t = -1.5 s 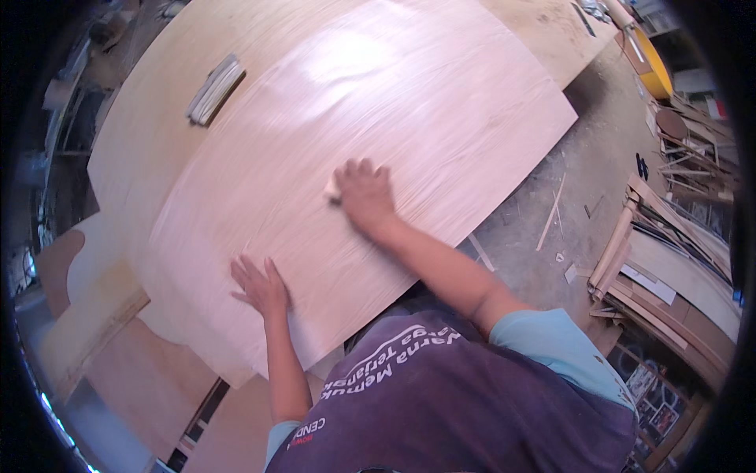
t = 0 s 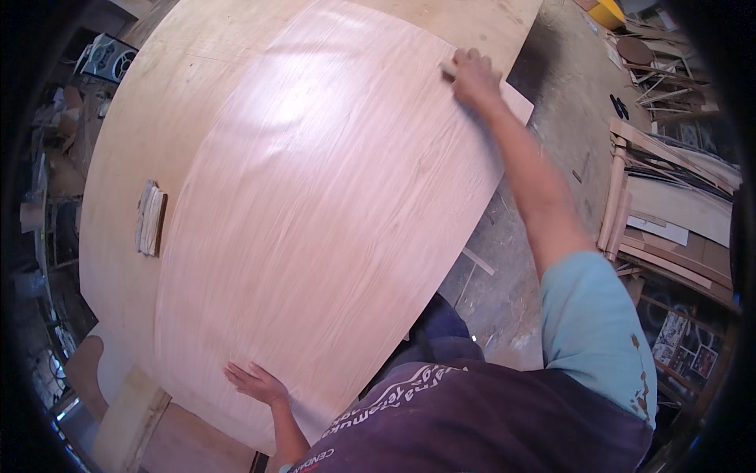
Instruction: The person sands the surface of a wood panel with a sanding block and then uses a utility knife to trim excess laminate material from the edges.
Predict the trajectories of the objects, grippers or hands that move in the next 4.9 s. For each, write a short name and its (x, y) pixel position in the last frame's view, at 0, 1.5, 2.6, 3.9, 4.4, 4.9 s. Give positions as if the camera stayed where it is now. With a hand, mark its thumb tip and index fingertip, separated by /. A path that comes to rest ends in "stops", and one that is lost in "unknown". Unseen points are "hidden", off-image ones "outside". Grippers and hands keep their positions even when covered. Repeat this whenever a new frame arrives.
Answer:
small wooden sanding block: (450, 71) (455, 99) (531, 95) (358, 264) (478, 60) (354, 183)
right hand: (454, 77)/(459, 60) (456, 105)/(463, 87) (526, 99)/(532, 88) (370, 263)/(371, 243) (471, 76)/(472, 62) (363, 190)/(363, 168)

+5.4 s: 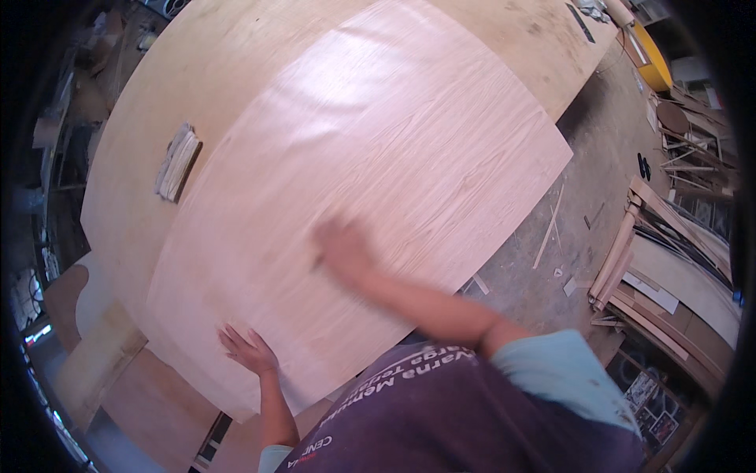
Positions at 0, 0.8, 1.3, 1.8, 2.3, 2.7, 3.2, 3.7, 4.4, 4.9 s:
small wooden sanding block: (321, 246) (281, 277) (445, 33) (307, 125) (340, 93) (422, 54) (245, 273) (359, 66) (440, 2) (233, 291)
right hand: (333, 249)/(330, 229) (298, 256)/(292, 239) (436, 42)/(454, 33) (313, 133)/(321, 107) (355, 109)/(359, 93) (422, 64)/(437, 46) (258, 256)/(249, 239) (362, 76)/(368, 58) (434, 5)/outside (238, 276)/(228, 260)

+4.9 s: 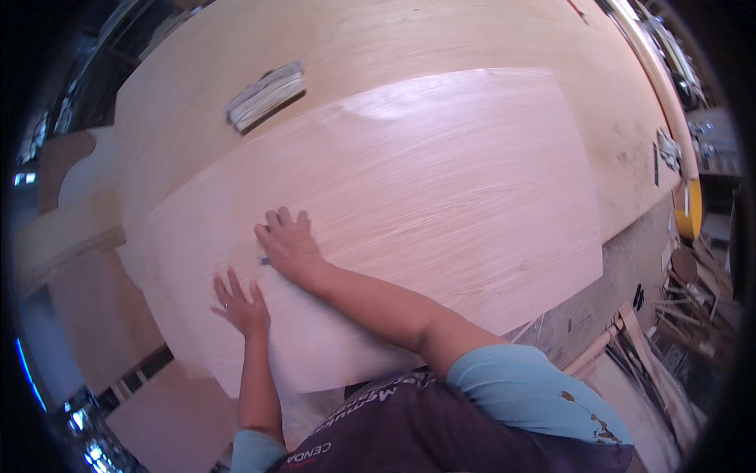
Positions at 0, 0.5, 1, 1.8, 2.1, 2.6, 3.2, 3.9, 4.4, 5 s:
small wooden sanding block: (263, 252) (501, 73) (353, 145) (488, 70) (568, 87) (548, 90) (585, 321) (627, 174) (556, 126) (320, 146)
left hand: (253, 282)/(229, 266) (244, 288)/(222, 273) (252, 284)/(228, 269) (245, 289)/(223, 275) (244, 281)/(225, 267) (231, 288)/(214, 275) (332, 266)/(310, 248) (575, 171)/(564, 143) (449, 235)/(414, 223) (378, 303)/(322, 293)
right hand: (277, 240)/(273, 218) (498, 72)/(520, 66) (352, 159)/(360, 138) (491, 74)/(506, 68) (563, 89)/(575, 85) (558, 95)/(553, 86) (589, 325)/(592, 316) (625, 182)/(626, 169) (556, 118)/(551, 113) (327, 139)/(311, 136)

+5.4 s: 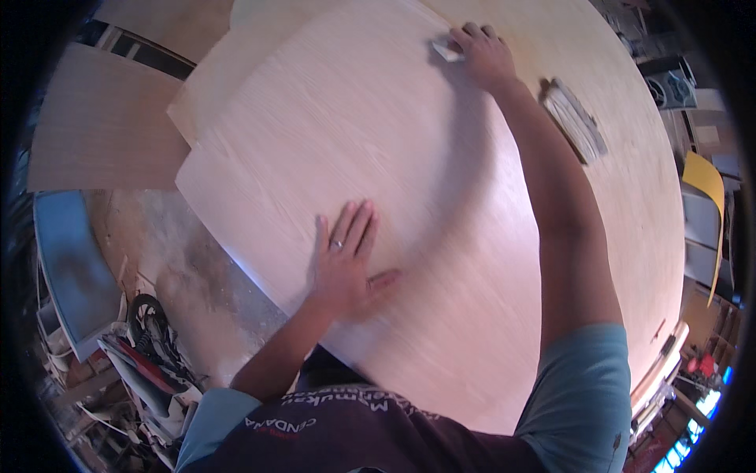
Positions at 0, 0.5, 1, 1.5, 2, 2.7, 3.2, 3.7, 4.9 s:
small wooden sanding block: (449, 50) (553, 314) (527, 326) (315, 100) (343, 129) (494, 246) (328, 25) (540, 314) (482, 174)
left hand: (394, 277)/(368, 212) (381, 250)/(361, 197) (385, 259)/(375, 207) (300, 251)/(281, 208) (292, 256)/(271, 218) (384, 209)/(368, 149) (308, 135)/(276, 93) (282, 127)/(259, 91) (288, 132)/(261, 93)
right hand: (455, 50)/(454, 42) (555, 309)/(562, 299) (531, 322)/(537, 313) (328, 91)/(316, 83) (352, 123)/(344, 110) (498, 239)/(503, 227) (334, 22)/(328, 13) (535, 302)/(545, 291) (479, 166)/(484, 149)

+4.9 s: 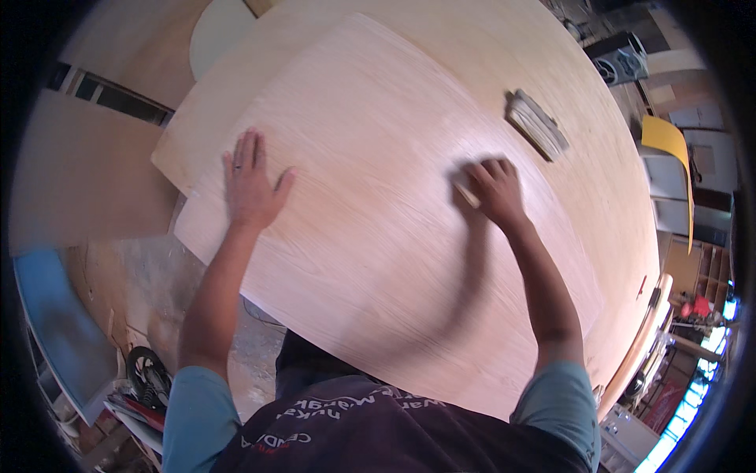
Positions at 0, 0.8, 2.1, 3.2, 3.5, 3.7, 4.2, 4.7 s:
small wooden sanding block: (468, 192) (377, 52) (424, 140) (452, 340) (345, 209) (273, 138) (381, 240) (408, 318)
left hand: (288, 172)/(257, 135) (301, 179)/(265, 141) (302, 168)/(269, 134) (235, 267)/(238, 261) (253, 263)/(261, 261) (255, 268)/(265, 265) (251, 238)/(261, 237) (249, 238)/(260, 238)
right hand: (464, 184)/(467, 170) (383, 43)/(381, 36) (427, 133)/(427, 124) (456, 328)/(455, 320) (352, 202)/(346, 193) (280, 130)/(271, 122) (390, 232)/(385, 222) (413, 315)/(412, 307)

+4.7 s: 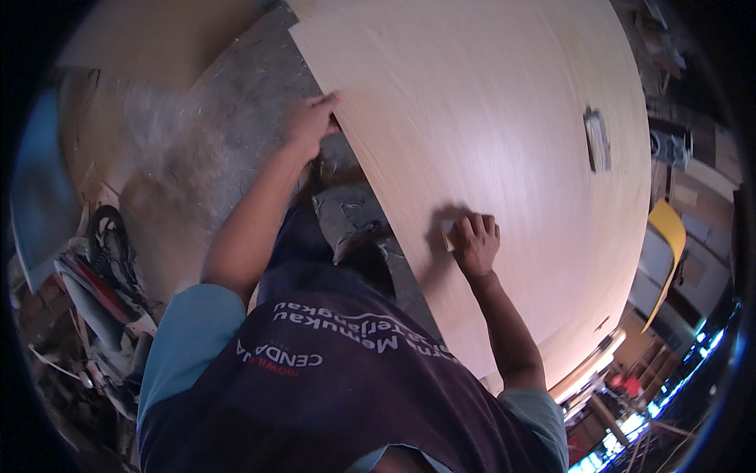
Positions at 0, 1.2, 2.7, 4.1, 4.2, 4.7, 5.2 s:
small wooden sanding block: (450, 234) (435, 283) (352, 135) (402, 31) (405, 32) (410, 33) (416, 10)
left hand: (340, 93)/(345, 100) (347, 85)/(352, 89) (294, 104)/(353, 113) (308, 86)/(317, 85) (310, 86)/(320, 85) (320, 84)/(324, 91) (309, 56)/(303, 63)
right hand: (455, 233)/(460, 225) (439, 273)/(444, 265) (368, 133)/(360, 118) (418, 33)/(421, 25) (420, 33)/(424, 23) (411, 40)/(426, 33) (429, 19)/(436, 12)

